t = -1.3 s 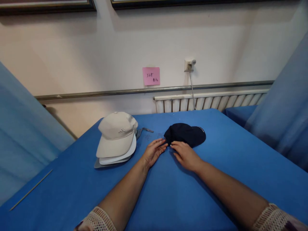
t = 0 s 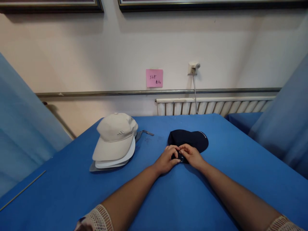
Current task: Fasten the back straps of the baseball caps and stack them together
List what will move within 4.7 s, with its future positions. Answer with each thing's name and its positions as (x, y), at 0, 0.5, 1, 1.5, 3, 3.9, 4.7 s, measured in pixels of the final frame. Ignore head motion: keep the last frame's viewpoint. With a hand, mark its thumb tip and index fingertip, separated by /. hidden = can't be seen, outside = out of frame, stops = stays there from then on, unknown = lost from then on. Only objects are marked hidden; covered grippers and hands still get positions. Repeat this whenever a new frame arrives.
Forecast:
dark navy baseball cap: (188, 139) (188, 139) (188, 140) (188, 141) (181, 144) (175, 133) (117, 129)
left hand: (180, 161)/(177, 159) (175, 160)/(177, 156) (178, 155)/(177, 153) (182, 162)/(181, 160) (169, 148)/(164, 138) (175, 148)/(173, 146) (94, 152)/(92, 153)
right hand: (180, 151)/(178, 150) (180, 155)/(177, 152) (181, 156)/(178, 153) (179, 162)/(176, 155) (202, 137)/(201, 140) (185, 148)/(186, 145) (182, 156)/(181, 154)

